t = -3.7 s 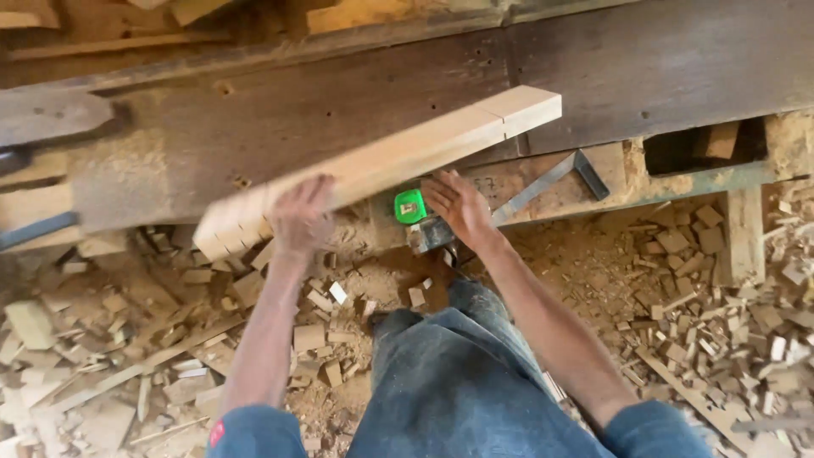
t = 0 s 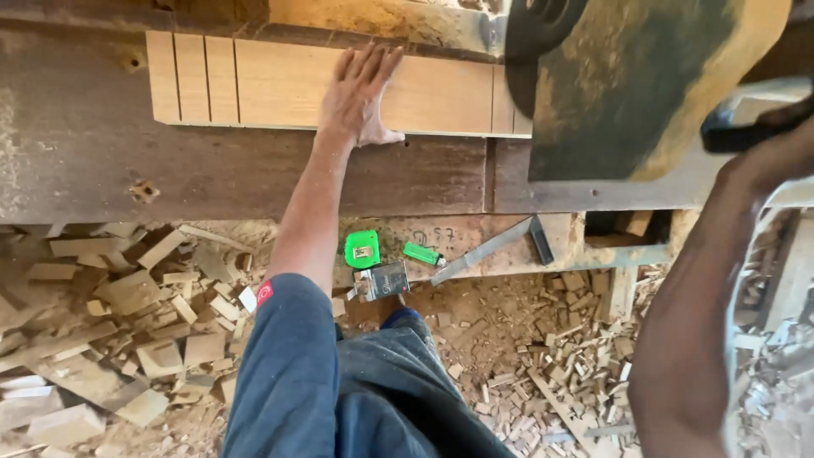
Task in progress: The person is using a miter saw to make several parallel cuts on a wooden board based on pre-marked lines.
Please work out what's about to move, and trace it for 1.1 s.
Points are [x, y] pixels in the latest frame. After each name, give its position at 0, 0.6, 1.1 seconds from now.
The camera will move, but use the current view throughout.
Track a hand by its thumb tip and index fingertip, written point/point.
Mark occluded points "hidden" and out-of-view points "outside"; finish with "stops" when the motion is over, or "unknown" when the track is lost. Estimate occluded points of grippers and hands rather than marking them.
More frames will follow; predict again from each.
circular saw head with dark green and yellow guard: [642, 83] [644, 138] [646, 43]
right hand: outside/[792, 138] outside outside/[810, 96]

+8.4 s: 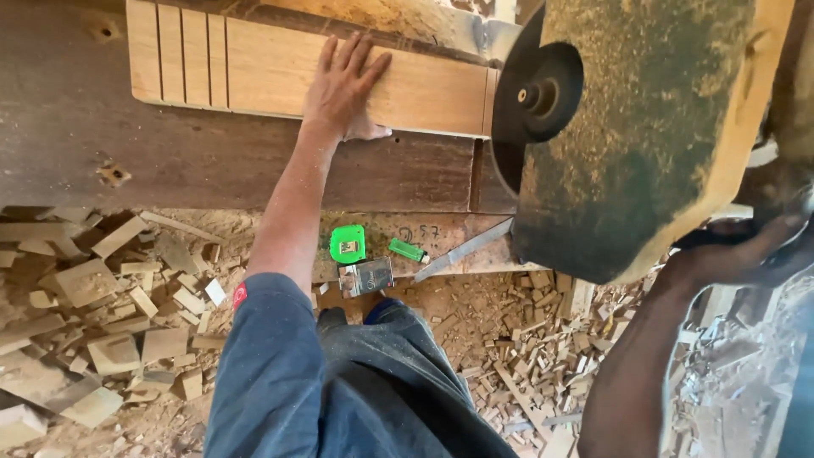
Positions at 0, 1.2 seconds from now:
light wooden board with parallel grooves: [331, 76] [306, 69]
left hand: [375, 122]/[391, 52] [361, 131]/[359, 45]

